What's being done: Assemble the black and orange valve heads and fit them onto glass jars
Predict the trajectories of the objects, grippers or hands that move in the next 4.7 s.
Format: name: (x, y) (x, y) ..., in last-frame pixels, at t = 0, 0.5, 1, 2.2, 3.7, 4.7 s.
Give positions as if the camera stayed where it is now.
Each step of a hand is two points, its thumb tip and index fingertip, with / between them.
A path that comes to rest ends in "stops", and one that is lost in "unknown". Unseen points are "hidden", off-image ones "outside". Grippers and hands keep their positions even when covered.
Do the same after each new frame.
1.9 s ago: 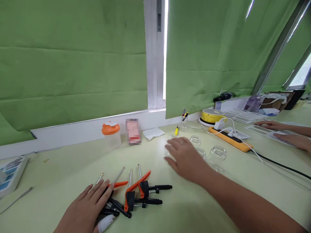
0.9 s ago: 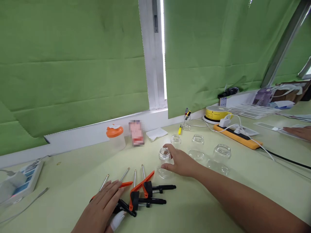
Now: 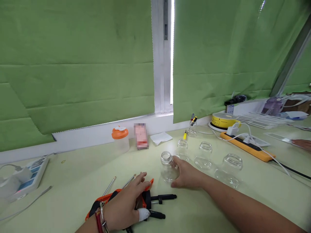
clear glass jar: (169, 167) (165, 170) (167, 164) (169, 164) (162, 177) (157, 202)
black and orange valve head: (148, 197) (144, 197) (145, 196) (128, 170) (139, 180) (135, 191)
left hand: (144, 214)/(152, 185) (145, 212)/(150, 194) (146, 205)/(149, 198) (132, 176)/(129, 165) (144, 190)/(145, 171) (137, 172)/(138, 192)
right hand: (173, 187)/(172, 168) (171, 190)/(167, 164) (170, 181)/(168, 160) (175, 157)/(173, 154) (174, 187)/(167, 162) (172, 228)/(165, 228)

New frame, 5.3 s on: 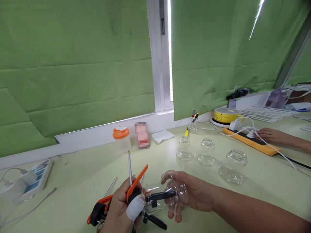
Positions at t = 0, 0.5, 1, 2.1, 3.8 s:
clear glass jar: (168, 195) (163, 208) (168, 198) (165, 197) (165, 197)
black and orange valve head: (137, 195) (136, 199) (140, 211) (137, 197) (135, 197)
left hand: (146, 189)/(143, 193) (137, 175)/(146, 191) (149, 210)/(145, 196) (146, 188)/(143, 196) (136, 184)/(138, 186)
right hand: (172, 171)/(163, 183) (177, 228)/(165, 219) (168, 174)/(162, 191) (166, 173)/(160, 183) (174, 231)/(167, 181)

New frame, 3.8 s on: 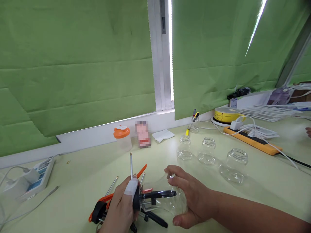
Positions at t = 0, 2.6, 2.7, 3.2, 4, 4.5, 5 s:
clear glass jar: (166, 196) (81, 188) stops
black and orange valve head: (137, 195) (73, 173) stops
clear glass jar: (185, 148) (180, 150) (180, 149) (179, 150) (178, 151) (176, 154) (175, 155)
black and orange valve head: (150, 216) (150, 216) (150, 216) (139, 203) (141, 210) (148, 212) (142, 181)
left hand: (137, 183)/(140, 185) (113, 196)/(120, 179) (118, 204)/(127, 190) (129, 214)/(142, 198) (131, 227)/(152, 195) outside/(157, 206) (147, 190)/(146, 175)
right hand: (175, 230)/(169, 181) (179, 157)/(185, 139) (180, 158)/(185, 140) (179, 160)/(184, 140) (178, 161)/(183, 141) (177, 165)/(177, 148) (176, 167)/(176, 152)

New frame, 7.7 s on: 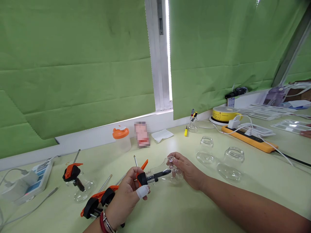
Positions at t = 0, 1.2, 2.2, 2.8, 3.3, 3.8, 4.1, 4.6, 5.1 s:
clear glass jar: (166, 173) (166, 185) (169, 185) (169, 184) (166, 183) (166, 184) (166, 184) (165, 182) (167, 185)
black and orange valve head: (142, 179) (139, 184) (143, 190) (142, 187) (138, 182) (138, 182) (139, 183) (139, 185) (142, 188)
left hand: (151, 186)/(145, 175) (151, 192)/(149, 175) (152, 200)/(151, 179) (153, 196)/(150, 177) (148, 186)/(148, 175) (148, 186)/(149, 176) (149, 189)/(149, 176) (152, 196)/(149, 175) (152, 199)/(150, 178)
right hand: (172, 159)/(169, 160) (174, 205)/(169, 174) (170, 164)/(166, 172) (172, 159)/(164, 161) (172, 208)/(169, 171) (173, 205)/(166, 192) (174, 207)/(166, 189) (169, 180)/(165, 168) (169, 163)/(163, 171)

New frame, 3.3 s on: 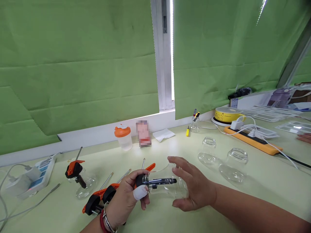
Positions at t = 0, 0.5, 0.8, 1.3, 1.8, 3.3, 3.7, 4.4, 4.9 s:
black and orange valve head: (141, 181) (141, 181) (141, 182) (142, 184) (144, 187) (144, 186) (139, 178) (142, 185) (144, 187)
left hand: (150, 186)/(150, 174) (150, 186)/(152, 175) (152, 189)/(152, 175) (154, 195)/(151, 174) (155, 198)/(152, 177) (154, 196)/(151, 176) (149, 181)/(149, 172) (155, 195)/(151, 175) (154, 197)/(151, 177)
right hand: (175, 207)/(172, 171) (176, 205)/(169, 192) (176, 207)/(169, 189) (172, 180)/(167, 168) (172, 163)/(165, 171) (170, 167)/(166, 169) (174, 198)/(170, 162) (177, 190)/(170, 165) (171, 165)/(167, 170)

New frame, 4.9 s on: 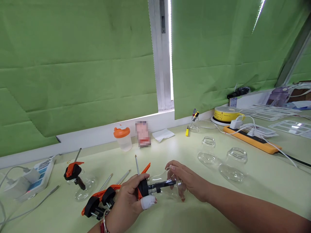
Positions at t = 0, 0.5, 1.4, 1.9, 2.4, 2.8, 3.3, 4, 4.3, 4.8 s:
clear glass jar: (168, 184) (166, 192) (169, 191) (169, 187) (167, 180) (166, 182) (168, 183) (167, 193) (168, 190) (165, 179)
left hand: (154, 198)/(151, 178) (146, 179)/(150, 178) (149, 186)/(151, 177) (150, 189)/(150, 176) (152, 193)/(149, 175) (153, 197)/(150, 177) (153, 197)/(150, 178) (147, 179)/(153, 182) (148, 184)/(153, 180) (153, 191)/(149, 175)
right hand: (170, 165)/(166, 171) (178, 224)/(167, 201) (177, 215)/(169, 187) (178, 209)/(170, 176) (176, 189)/(168, 165) (173, 169)/(166, 167) (170, 164)/(165, 171) (179, 229)/(171, 219) (181, 222)/(171, 198) (176, 181)/(167, 163)

